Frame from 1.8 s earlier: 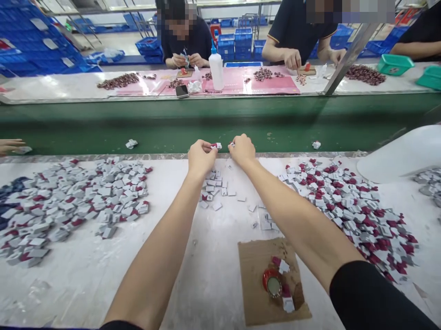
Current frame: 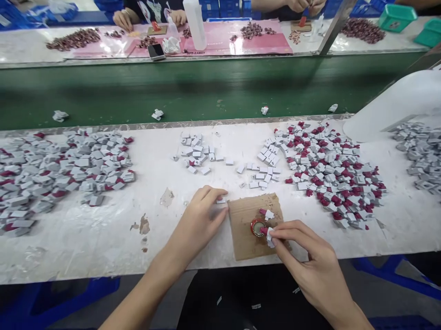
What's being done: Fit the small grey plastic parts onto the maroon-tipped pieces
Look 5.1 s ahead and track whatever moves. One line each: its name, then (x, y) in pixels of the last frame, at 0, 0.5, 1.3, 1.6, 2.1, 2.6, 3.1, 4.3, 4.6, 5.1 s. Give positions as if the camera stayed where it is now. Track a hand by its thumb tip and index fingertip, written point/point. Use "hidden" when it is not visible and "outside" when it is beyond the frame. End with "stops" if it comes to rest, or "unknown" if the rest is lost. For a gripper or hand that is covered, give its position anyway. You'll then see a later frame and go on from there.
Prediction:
maroon-tipped grey piece: (267, 233) (271, 234) (273, 198) (264, 199) (172, 103) (186, 94) (139, 110) stops
small grey plastic part: (222, 201) (212, 196) (262, 194) (260, 197) hidden hidden hidden hidden hidden hidden
maroon-tipped grey piece: (333, 107) (333, 107) (333, 107) (333, 107) (333, 107) (254, 94) hidden (293, 216) (291, 214) (275, 231)
left hand: (221, 204)/(228, 197) (217, 198)/(215, 196) (271, 201)/(269, 194) (272, 206)/(270, 198) (212, 142)/(211, 139) (195, 112)/(193, 111) (204, 139)/(206, 133) (209, 155)/(207, 152) (207, 166)/(212, 164) (221, 188)/(223, 184)
right hand: (275, 237)/(268, 240) (281, 233)/(279, 234) (284, 198)/(283, 193) (276, 202)/(271, 197) (231, 134)/(223, 124) (250, 103)/(250, 104) (281, 124)/(278, 128) (301, 221)/(295, 221) (300, 220)/(295, 221) (286, 235)/(279, 235)

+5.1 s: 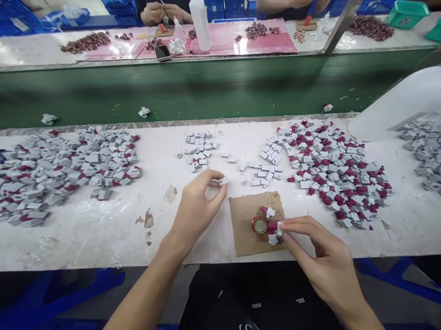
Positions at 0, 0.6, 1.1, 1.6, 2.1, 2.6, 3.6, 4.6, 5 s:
maroon-tipped grey piece: (276, 226) (266, 226) (275, 218) (283, 192) (266, 173) (226, 102) (175, 104) stops
small grey plastic part: (224, 181) (226, 199) (246, 198) (274, 191) (261, 181) hidden hidden hidden hidden
maroon-tipped grey piece: (328, 107) (328, 107) (328, 107) (328, 107) (328, 107) (266, 107) (267, 213) (267, 227) (277, 206)
small grey plastic part: hidden hidden hidden hidden hidden hidden hidden (226, 193) (237, 188)
left hand: (223, 184)/(225, 180) (229, 204)/(232, 198) (252, 203)/(251, 198) (281, 196)/(280, 189) (269, 184)/(271, 180) (226, 109)/(225, 106) (221, 185)/(220, 179) (224, 196)/(230, 190) (241, 191)/(243, 187)
right hand: (286, 232)/(280, 231) (278, 233)/(269, 233) (285, 223)/(279, 221) (294, 197)/(293, 192) (270, 182)/(268, 179) (259, 105)/(262, 103) (276, 220)/(272, 217) (275, 234)/(269, 237) (282, 210)/(279, 208)

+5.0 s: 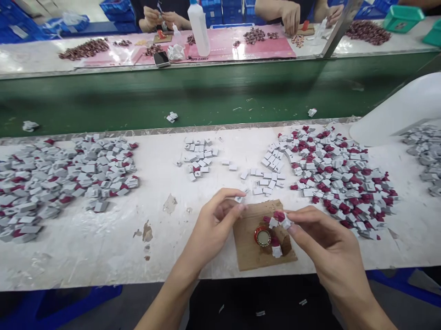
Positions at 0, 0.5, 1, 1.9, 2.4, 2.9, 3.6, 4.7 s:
maroon-tipped grey piece: (283, 219) (287, 203) (285, 194) (299, 203) (285, 204) (273, 206) (221, 171) (182, 111)
small grey plastic part: (240, 199) (249, 199) (262, 200) (249, 199) (266, 200) (264, 205) (249, 185) hidden
left hand: (244, 202)/(246, 198) (254, 196)/(250, 190) (273, 204)/(265, 199) (260, 200)/(255, 195) (275, 204)/(271, 197) (275, 210)/(275, 206) (259, 191)/(261, 186) (184, 115)/(181, 115)
right hand: (288, 224)/(286, 222) (287, 206)/(287, 203) (285, 197)/(286, 195) (302, 205)/(302, 204) (289, 203)/(291, 202) (277, 210)/(277, 210) (263, 187)/(257, 185) (254, 103)/(256, 103)

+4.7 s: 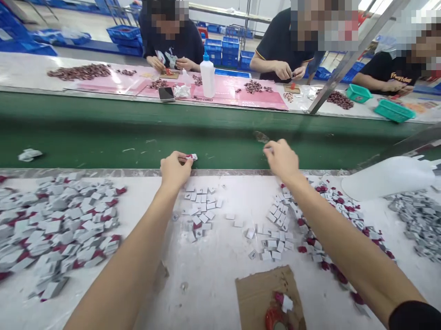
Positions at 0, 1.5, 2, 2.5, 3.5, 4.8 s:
maroon-tipped grey piece: (191, 158) outside stops
small grey plastic part: hidden (348, 329) outside outside outside (294, 274)
left hand: (191, 160)/(189, 160) outside/(347, 314) outside outside outside/(286, 327) (306, 282)/(300, 269)
right hand: (261, 153)/(262, 152) outside/(366, 315) outside outside outside (309, 271)/(298, 252)

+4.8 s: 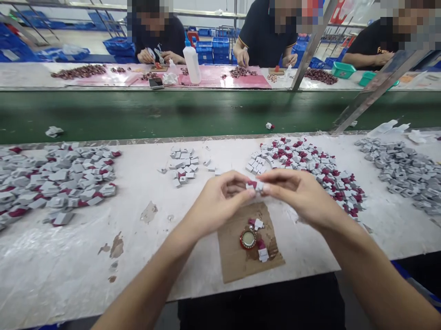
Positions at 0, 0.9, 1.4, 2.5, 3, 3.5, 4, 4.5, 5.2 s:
maroon-tipped grey piece: (256, 186) (66, 132) stops
maroon-tipped grey piece: (270, 126) (241, 118) (244, 209) (257, 242) (272, 215) (269, 210) (267, 197) (242, 141) (206, 117)
small grey plastic part: hidden hidden hidden (188, 208) (235, 206) (256, 207) (256, 203) hidden hidden
maroon-tipped grey piece: hidden hidden (317, 120) (317, 120) (317, 120) (317, 120) (317, 120) (317, 120) (249, 132)
left hand: (257, 189)/(255, 185) (228, 131)/(229, 125) (237, 200)/(239, 196) (192, 208)/(188, 203) (242, 212)/(239, 206) (268, 212)/(263, 207) (267, 209)/(266, 206) (244, 147)/(243, 145) (242, 138)/(246, 132)
right hand: (259, 180)/(255, 174) (239, 122)/(242, 126) (259, 210)/(257, 207) (267, 246)/(259, 250) (277, 216)/(275, 214) (275, 212)/(274, 210) (267, 208)/(270, 206) (261, 148)/(259, 143) (249, 133)/(248, 134)

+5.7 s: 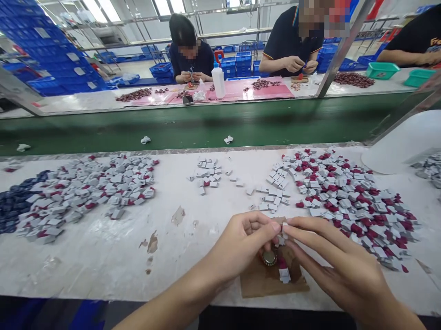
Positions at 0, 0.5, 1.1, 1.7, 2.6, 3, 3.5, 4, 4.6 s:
maroon-tipped grey piece: (283, 229) (292, 251) (281, 260) (298, 238) (302, 232) (254, 152) (241, 137) (226, 142) (226, 142)
small grey plastic part: hidden (201, 192) (211, 205) (265, 225) (283, 226) hidden hidden hidden hidden
maroon-tipped grey piece: hidden hidden hidden hidden hidden (304, 203) (310, 201) (309, 236) (306, 237)
left hand: (289, 226)/(282, 239) (207, 193)/(210, 188) (214, 208)/(214, 205) (271, 229)/(268, 224) (295, 235)/(291, 229) (250, 155)/(249, 155) (240, 137)/(235, 136) (224, 184)/(230, 177) (223, 211)/(225, 211)
right hand: (296, 245)/(279, 232) (297, 255)/(292, 249) (288, 262)/(279, 266) (305, 236)/(299, 230) (296, 232)/(291, 230) (309, 202)/(302, 195) (308, 203)/(306, 203) (317, 244)/(313, 236) (316, 251)/(312, 245)

